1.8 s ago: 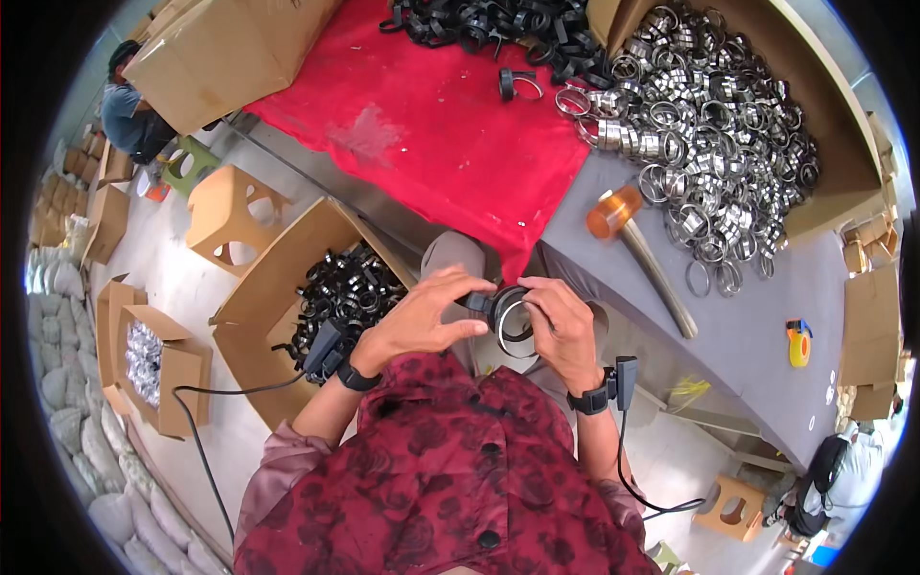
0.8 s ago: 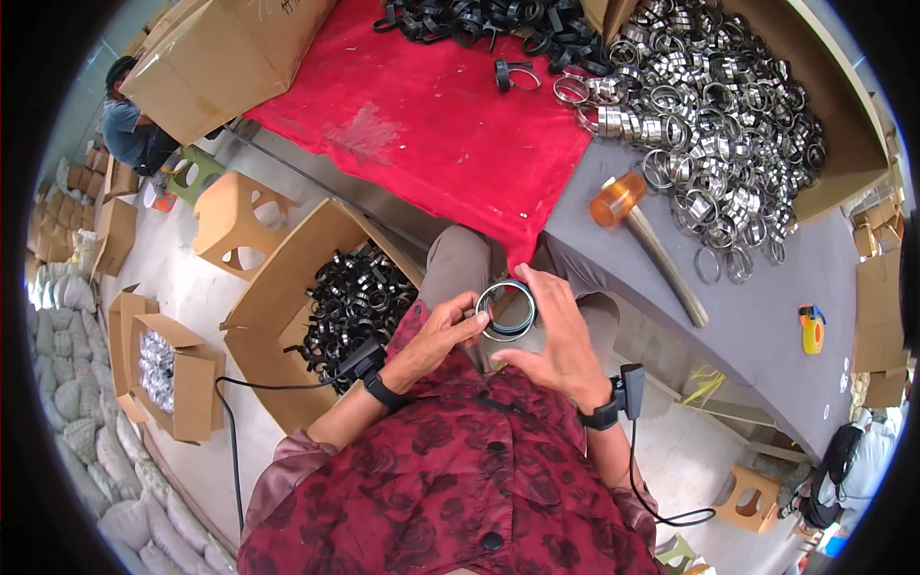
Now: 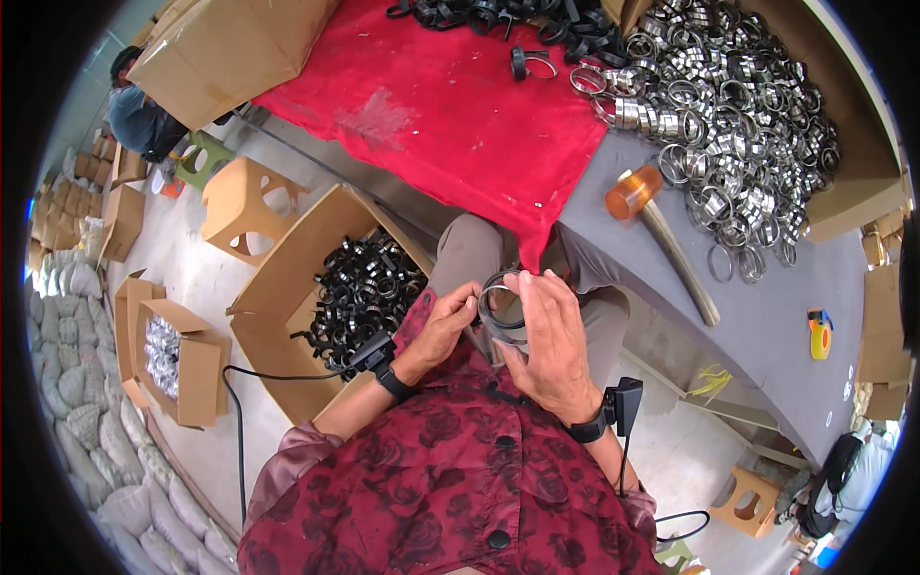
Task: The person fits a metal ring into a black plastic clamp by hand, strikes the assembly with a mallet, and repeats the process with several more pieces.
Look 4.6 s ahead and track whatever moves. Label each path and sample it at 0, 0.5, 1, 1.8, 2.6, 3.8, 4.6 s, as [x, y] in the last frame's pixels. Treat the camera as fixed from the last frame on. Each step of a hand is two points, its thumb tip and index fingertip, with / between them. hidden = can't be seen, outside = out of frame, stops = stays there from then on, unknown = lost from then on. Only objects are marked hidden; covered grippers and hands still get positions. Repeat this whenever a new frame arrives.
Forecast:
black plastic clamp: [500, 295] [515, 303] [515, 295] [520, 295] [525, 312] [526, 316] [527, 330]
shiny metal ring: [503, 306] [537, 298] [532, 309] [524, 323] [525, 315] [530, 313] [531, 328]
left hand: [473, 296]/[488, 305] [490, 313]/[498, 311] [490, 312]/[497, 308] [493, 325]/[493, 308] [497, 325]/[508, 318] [497, 329]/[509, 322] [497, 331]/[506, 335]
right hand: [507, 336]/[519, 273] [518, 326]/[576, 251] [506, 348]/[580, 258] [516, 345]/[566, 308] [497, 337]/[565, 282] [492, 348]/[564, 288] [520, 371]/[542, 286]

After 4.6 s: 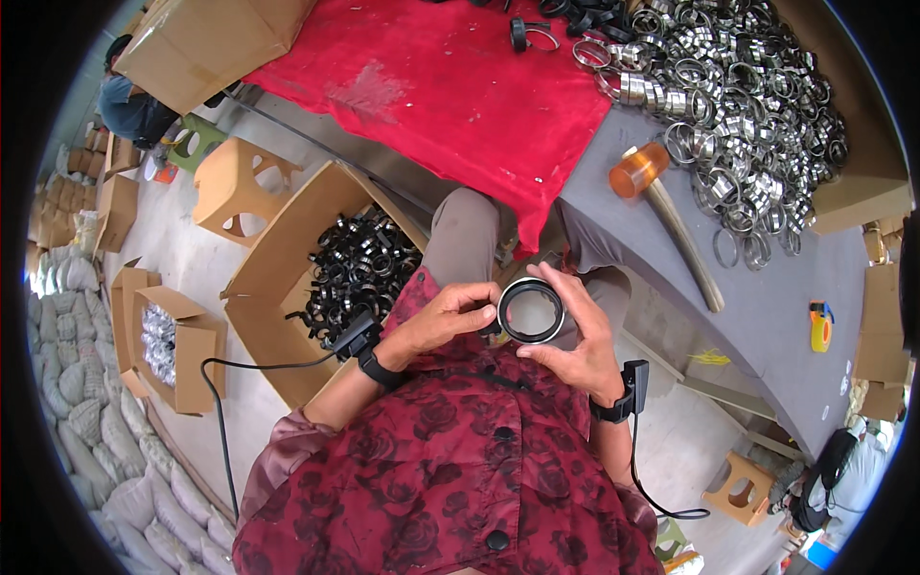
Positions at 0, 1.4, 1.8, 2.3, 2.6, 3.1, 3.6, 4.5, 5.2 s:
black plastic clamp: [526, 312] [498, 311] [503, 308] [503, 307] [503, 307] [503, 305] [504, 293] [512, 293] [515, 212]
shiny metal ring: [530, 310] [502, 312] [507, 309] [507, 307] [508, 306] [508, 305] [509, 293] [516, 291] [518, 207]
left hand: [494, 313]/[504, 317] [478, 335]/[496, 296] [478, 323]/[492, 300] [476, 304]/[489, 302] [476, 305]/[489, 303] [483, 314]/[486, 303] [484, 304]/[480, 294] [492, 300]/[496, 299] [500, 242]/[506, 221]
right hand: [519, 356]/[543, 266] [490, 346]/[517, 272] [494, 342]/[521, 273] [493, 340]/[524, 272] [494, 341]/[525, 273] [494, 337]/[525, 271] [494, 334]/[549, 248] [531, 302]/[538, 269] [655, 247]/[689, 220]

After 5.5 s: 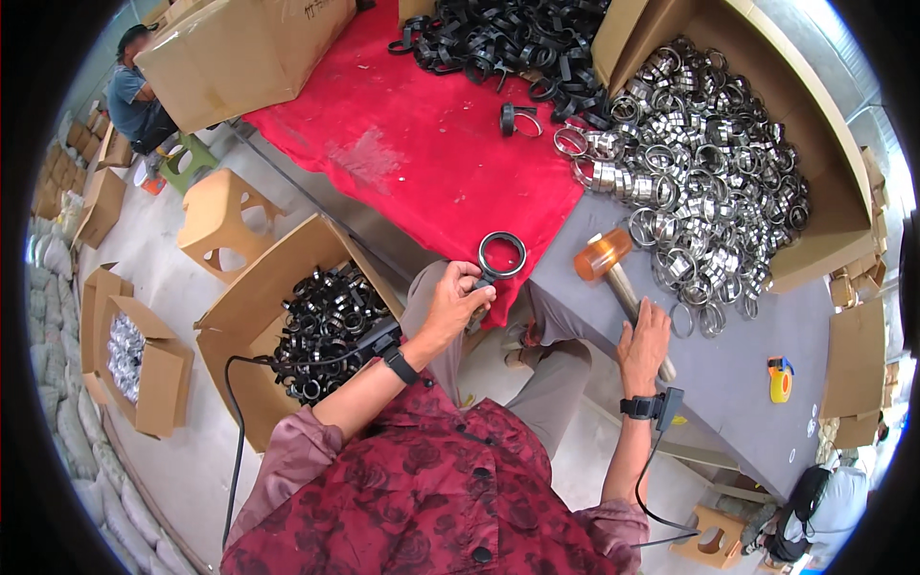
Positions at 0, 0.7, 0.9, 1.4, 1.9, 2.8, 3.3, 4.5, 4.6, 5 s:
black plastic clamp: [499, 259] [512, 264] [507, 267] [496, 282] [518, 267] stops
shiny metal ring: [502, 254] [516, 261] [508, 258] [515, 260] stops
orange-headed mallet: [621, 285] [572, 295] [526, 303] [512, 301] [541, 265] [526, 263] [544, 259] [590, 178] [601, 134] [595, 162]
left hand: [492, 287]/[484, 271] [493, 295]/[489, 277] [495, 297]/[492, 280] [496, 295]/[493, 279] [499, 297]/[496, 280] [495, 294]/[492, 281] [496, 296]/[493, 280] [495, 294]/[492, 302] stops
right hand: [628, 325]/[646, 300] [569, 360]/[606, 297] [545, 372]/[558, 307] [537, 365]/[548, 301] [558, 332]/[583, 268] [550, 320]/[562, 255] [566, 317]/[583, 256] [616, 255]/[628, 241] [621, 224]/[633, 211] [621, 251]/[630, 228]

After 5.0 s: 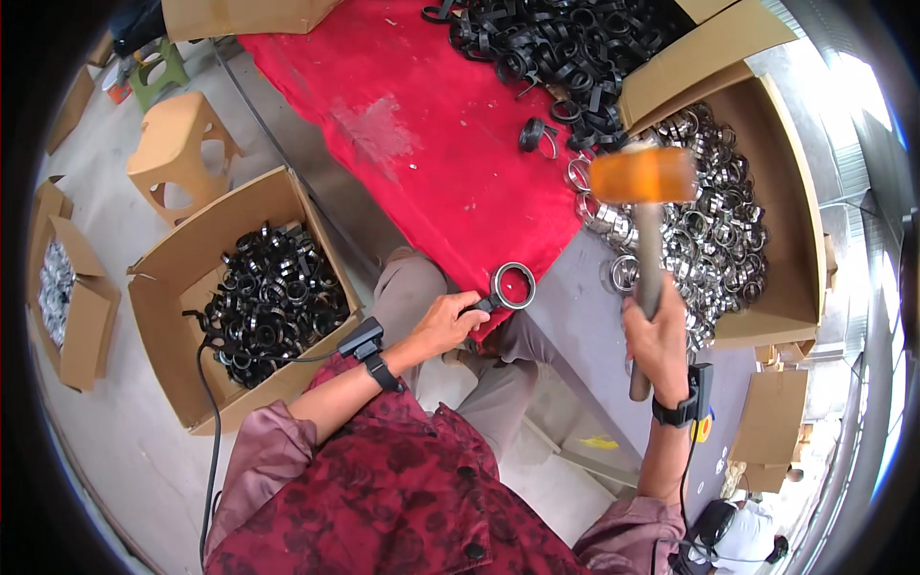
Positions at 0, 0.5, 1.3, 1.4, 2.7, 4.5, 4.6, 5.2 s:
black plastic clamp: [509, 289] [510, 286] [506, 279] [507, 278] [297, 274] hidden hidden hidden
shiny metal ring: [513, 285] [513, 284] [510, 275] [510, 274] [299, 271] hidden hidden hidden
orange-headed mallet: [648, 236] [714, 254] [617, 367] [639, 379] [606, 326] [614, 340] stops
left hand: [485, 315]/[477, 320] [486, 312]/[478, 315] [486, 306]/[479, 307] [486, 305]/[478, 307] [306, 280]/[293, 268] [453, 391]/[445, 378] [453, 392]/[445, 378] [451, 394]/[449, 385]
right hand: [627, 309]/[638, 289] [651, 310]/[662, 304] [573, 386]/[590, 383] [590, 382]/[606, 383] [600, 357]/[617, 344] [416, 353]/[427, 326] [415, 353]/[426, 326] [409, 350]/[422, 321]

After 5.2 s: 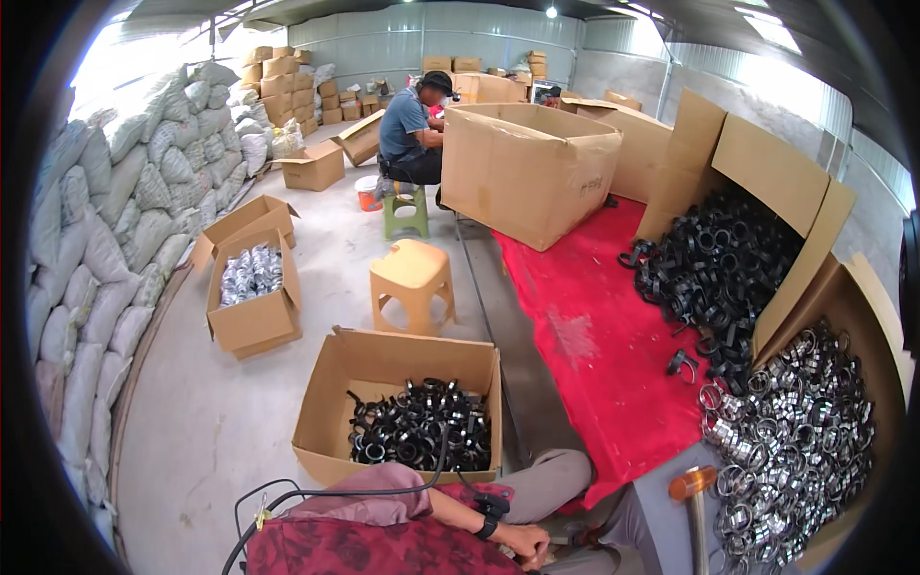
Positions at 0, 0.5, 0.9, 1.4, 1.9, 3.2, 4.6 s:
left hand: [535, 556]/[537, 550] [537, 560]/[542, 547] [543, 557]/[544, 548] [541, 565]/[547, 554] [531, 572]/[542, 562] [545, 531]/[557, 521] [615, 456]/[630, 429]
right hand: [524, 503]/[545, 489] [520, 504]/[544, 488] [518, 509]/[544, 494] [518, 517]/[548, 503] [522, 542]/[555, 530] [524, 528]/[576, 511] [709, 433]/[715, 427]

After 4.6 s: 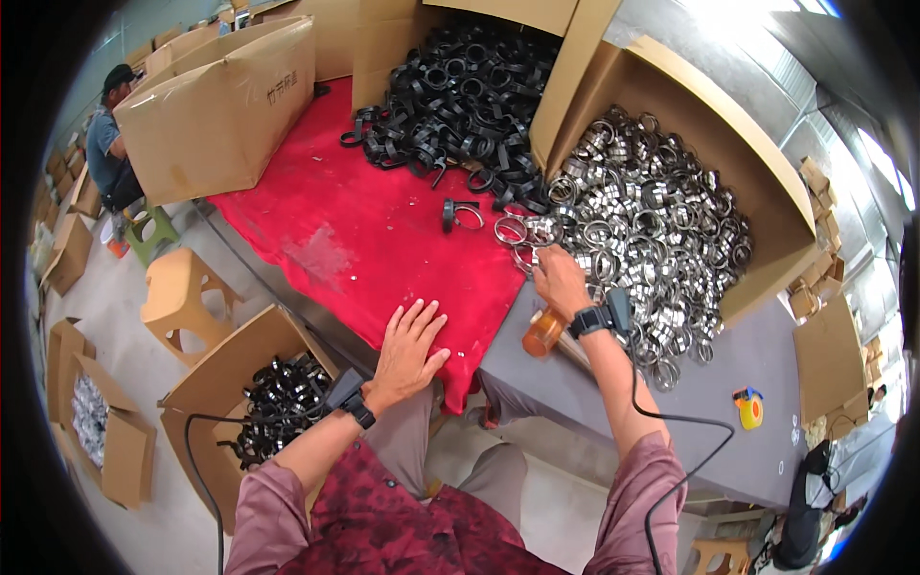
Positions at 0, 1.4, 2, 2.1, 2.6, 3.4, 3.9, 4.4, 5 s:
shiny metal ring: [529, 263] [451, 404] [433, 424] [432, 422] [446, 424] [431, 430] [444, 429] [479, 416] [506, 414]
shiny metal ring: [538, 259] [462, 402] [566, 336] [586, 323] [589, 336] stops
black plastic clamp: [450, 216] [450, 216] [450, 216] [450, 216] [450, 216] [450, 216] [450, 216] [450, 216] [469, 265]
thin metal ring: [469, 217] [469, 217] [469, 217] [469, 217] [469, 217] [469, 217] [469, 217] [469, 217] [495, 266]
left hand: [446, 354]/[443, 317] [458, 429]/[460, 373] [430, 434]/[438, 394] [426, 431]/[433, 394] [440, 451]/[447, 399] [427, 434]/[434, 411] [418, 424]/[424, 436] [440, 320]/[437, 307] [465, 304]/[469, 297]
right hand: [537, 270]/[541, 261] [461, 428]/[464, 424] [559, 362]/[560, 354] [583, 350]/[582, 337] [447, 461]/[476, 406] [446, 454]/[451, 430] [441, 460]/[460, 402] [461, 439]/[486, 394] [483, 435]/[515, 391]

